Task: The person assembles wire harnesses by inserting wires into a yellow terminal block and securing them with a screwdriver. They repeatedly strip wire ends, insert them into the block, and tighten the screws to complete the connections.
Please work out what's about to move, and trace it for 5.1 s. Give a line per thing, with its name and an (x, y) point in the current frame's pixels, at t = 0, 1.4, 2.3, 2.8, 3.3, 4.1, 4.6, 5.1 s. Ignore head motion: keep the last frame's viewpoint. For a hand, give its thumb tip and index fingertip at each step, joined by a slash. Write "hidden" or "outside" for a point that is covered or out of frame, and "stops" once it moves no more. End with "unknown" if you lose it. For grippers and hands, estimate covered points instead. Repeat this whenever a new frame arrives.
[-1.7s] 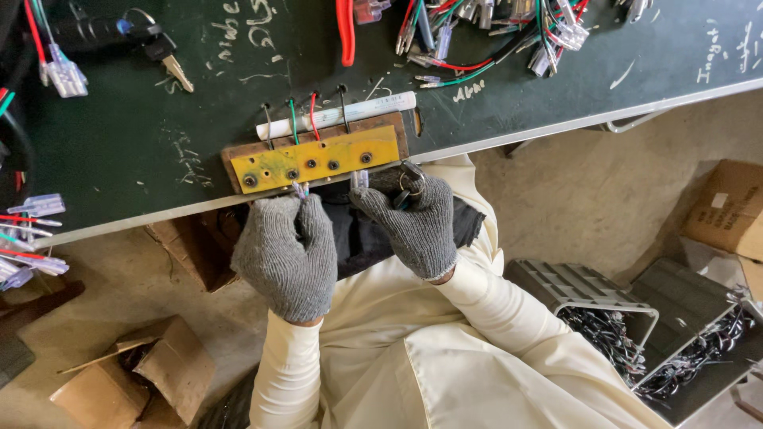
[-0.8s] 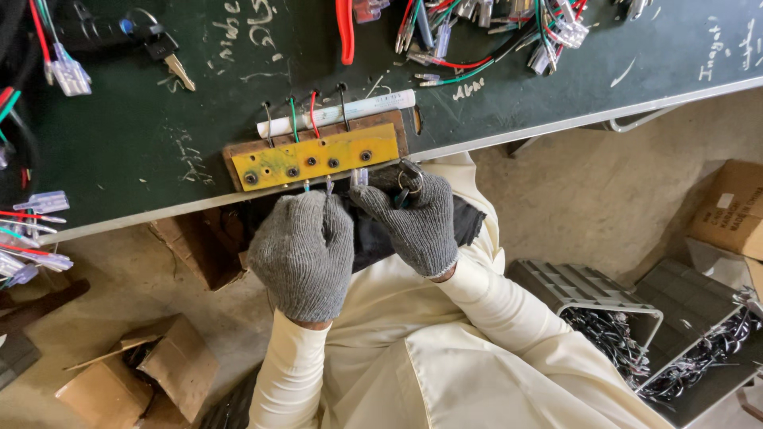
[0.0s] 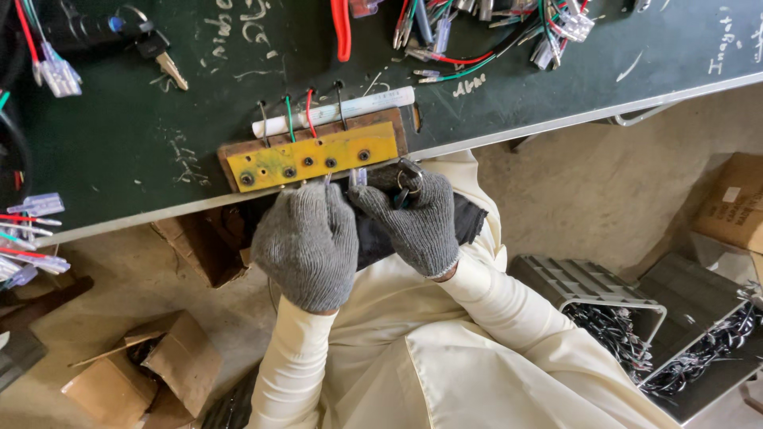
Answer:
black key switch with wire harness: (387, 193) (385, 207) (364, 237) (357, 226) (382, 219) (371, 233) (392, 201) (384, 211)
left hand: (332, 184)/(325, 194) (288, 205)/(289, 221) (381, 279)/(354, 276) (374, 261)/(346, 268) (335, 250)/(321, 233) (349, 280)/(333, 282) (363, 273)/(346, 265) (382, 283)/(364, 261)
right hand: (353, 188)/(356, 178) (380, 191)/(383, 185) (364, 289)/(332, 251) (349, 282)/(362, 275) (349, 277)/(350, 269) (351, 274)/(345, 260) (350, 269)/(346, 254) (358, 276)/(362, 267)

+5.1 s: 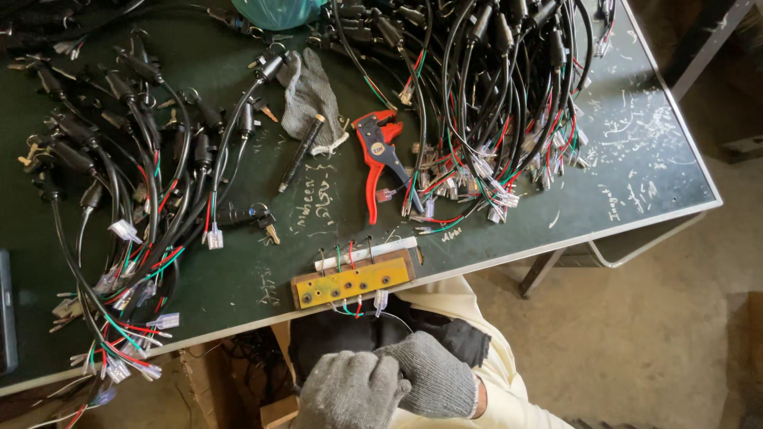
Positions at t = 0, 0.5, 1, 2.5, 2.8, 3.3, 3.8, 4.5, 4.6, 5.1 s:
black key switch with wire harness: (404, 328) (407, 326) (406, 327) (401, 351) (400, 352) (520, 386) (544, 349) (521, 113) (517, 79) (517, 79)
left hand: (405, 389)/(390, 366) (404, 375)/(374, 384) (412, 383)/(383, 368) (336, 309)/(332, 309) (334, 311)/(331, 308) (431, 374)/(426, 364) (470, 390)/(470, 368) (417, 252)/(400, 220) (355, 234)/(337, 213) (225, 135)/(215, 136)
right hand: (385, 389)/(388, 380) (381, 388)/(382, 379) (383, 390)/(387, 377) (391, 424)/(386, 420) (393, 423)/(390, 420) (457, 398)/(451, 386) (624, 301)/(578, 275) (493, 307)/(505, 261) (487, 290)/(496, 254) (487, 261)/(493, 247)

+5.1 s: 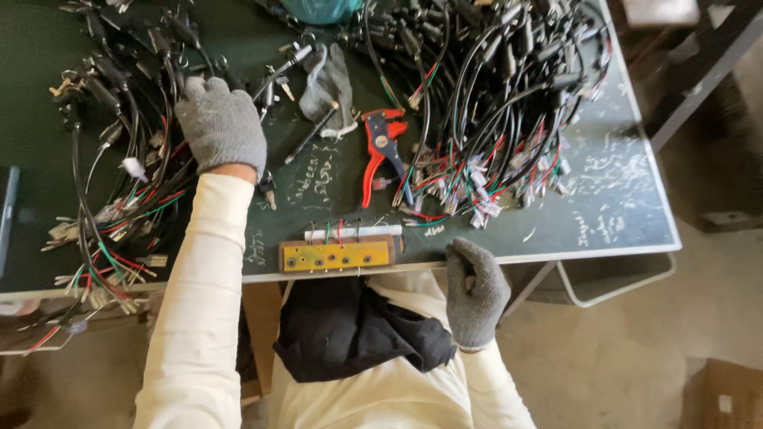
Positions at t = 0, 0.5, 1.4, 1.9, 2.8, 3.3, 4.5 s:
black key switch with wire harness: (253, 98) (332, 287) (350, 323) (364, 334) (371, 322) (372, 323) (369, 315)
left hand: (241, 103)/(232, 102) (367, 272)/(368, 251) (312, 306)/(305, 294) (342, 322)/(334, 313) (342, 332)/(343, 313) (338, 328)/(335, 317) (340, 319)/(336, 313)
right hand: (454, 256)/(461, 244) (465, 262)/(440, 233) (354, 343)/(346, 340) (372, 309)/(370, 310) (344, 337)/(351, 300) (352, 324)/(351, 322) (352, 316)/(355, 316)

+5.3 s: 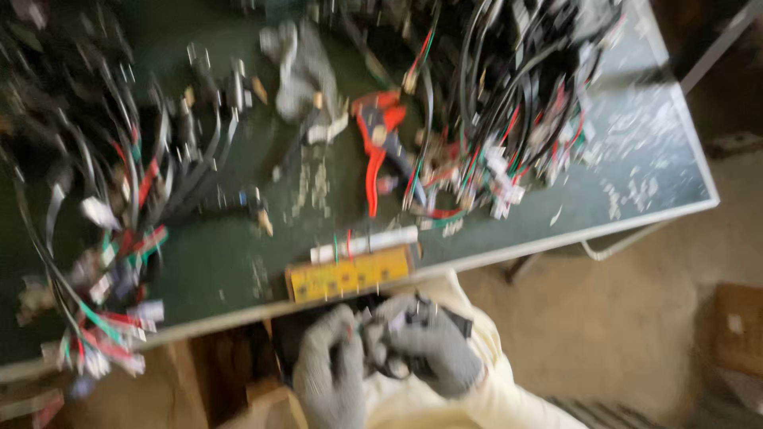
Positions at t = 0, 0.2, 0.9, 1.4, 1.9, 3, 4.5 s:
black key switch with wire harness: (391, 346) (391, 339) (392, 328) (390, 325) (388, 317) stops
left hand: (352, 337)/(349, 323) (348, 343)/(344, 335) (361, 340)/(359, 330) (383, 339)/(374, 330) (348, 325)/(340, 329) (343, 317)/(338, 326) (346, 324)/(339, 318)
right hand: (392, 335)/(379, 342) (388, 331)/(379, 330) (383, 312)/(381, 321) (382, 308)/(380, 314) (378, 302)/(377, 310) (383, 307)/(385, 313) (380, 301)/(377, 309)

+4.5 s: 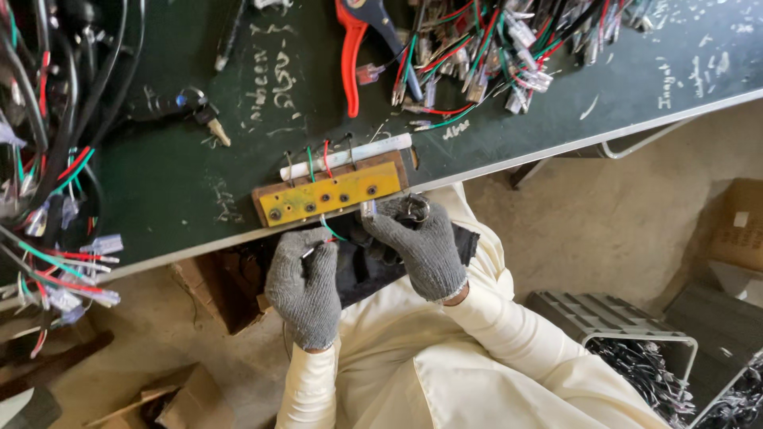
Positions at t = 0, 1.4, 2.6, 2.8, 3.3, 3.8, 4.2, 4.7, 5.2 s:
black key switch with wire harness: (381, 232) (383, 229) (366, 261) (372, 260) (368, 247) (374, 255) (376, 261) (367, 250) (370, 250)
left hand: (331, 241)/(321, 235) (358, 247)/(348, 238) (403, 307)/(373, 301) (402, 309)/(376, 298) (382, 282)/(358, 295) (388, 296)/(366, 275) (317, 244)/(308, 244) (322, 238)/(312, 241) (398, 295)/(368, 275)
right hand: (368, 214)/(365, 222) (369, 215)/(368, 214) (357, 311)/(341, 262) (365, 310)/(362, 289) (364, 294)/(369, 285) (360, 305)/(356, 295) (375, 309)/(362, 307) (369, 295)/(369, 287) (367, 286)/(359, 273)

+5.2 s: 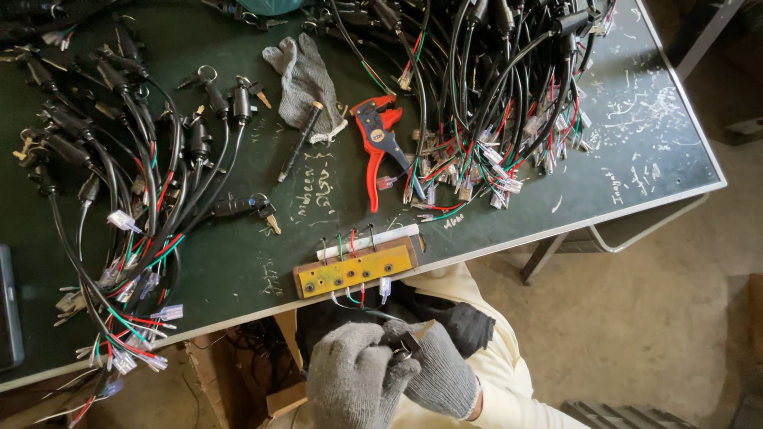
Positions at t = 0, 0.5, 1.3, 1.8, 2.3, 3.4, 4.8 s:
black key switch with wire harness: (389, 325) (390, 324) (392, 342) (392, 342) (394, 342) (405, 323) (396, 321)
left hand: (415, 365)/(388, 345) (409, 360)/(388, 350) (366, 323)/(350, 315) (373, 284)/(364, 292) (379, 289)/(364, 295) (411, 369)/(384, 388) (375, 376)/(364, 364)
right hand: (386, 363)/(378, 350) (374, 371)/(368, 349) (397, 395)/(392, 397) (391, 393)/(381, 393) (397, 396)/(388, 394) (393, 386)/(388, 372) (379, 375)/(376, 357)

